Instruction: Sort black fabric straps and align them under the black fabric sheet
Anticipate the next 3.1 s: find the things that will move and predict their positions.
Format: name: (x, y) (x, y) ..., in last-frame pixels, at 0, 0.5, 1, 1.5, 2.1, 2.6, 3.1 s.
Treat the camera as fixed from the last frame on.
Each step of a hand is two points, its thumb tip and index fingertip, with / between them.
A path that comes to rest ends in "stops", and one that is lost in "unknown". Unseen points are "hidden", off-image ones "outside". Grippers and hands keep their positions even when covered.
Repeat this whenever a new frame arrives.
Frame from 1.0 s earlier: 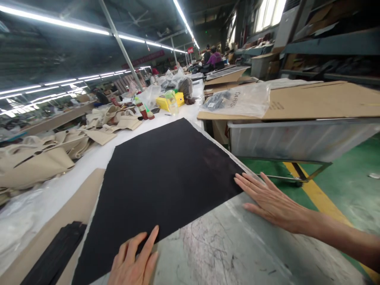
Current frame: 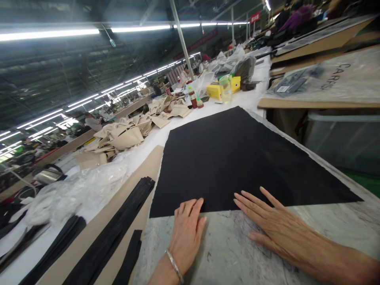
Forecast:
left hand: (201, 217)/(205, 202) (180, 211)/(180, 200) (155, 211)/(154, 204) (164, 211)/(168, 201) (167, 218)/(171, 205) (168, 221)/(172, 206) (168, 222)/(172, 207)
right hand: (250, 236)/(236, 204) (239, 234)/(227, 202) (236, 234)/(226, 201) (239, 237)/(227, 204) stops

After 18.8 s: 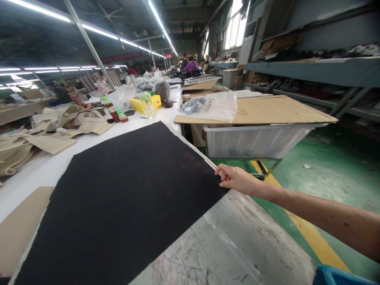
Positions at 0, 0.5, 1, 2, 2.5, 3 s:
right hand: (223, 184)/(218, 176) (222, 184)/(221, 172) (223, 180)/(222, 168) unknown

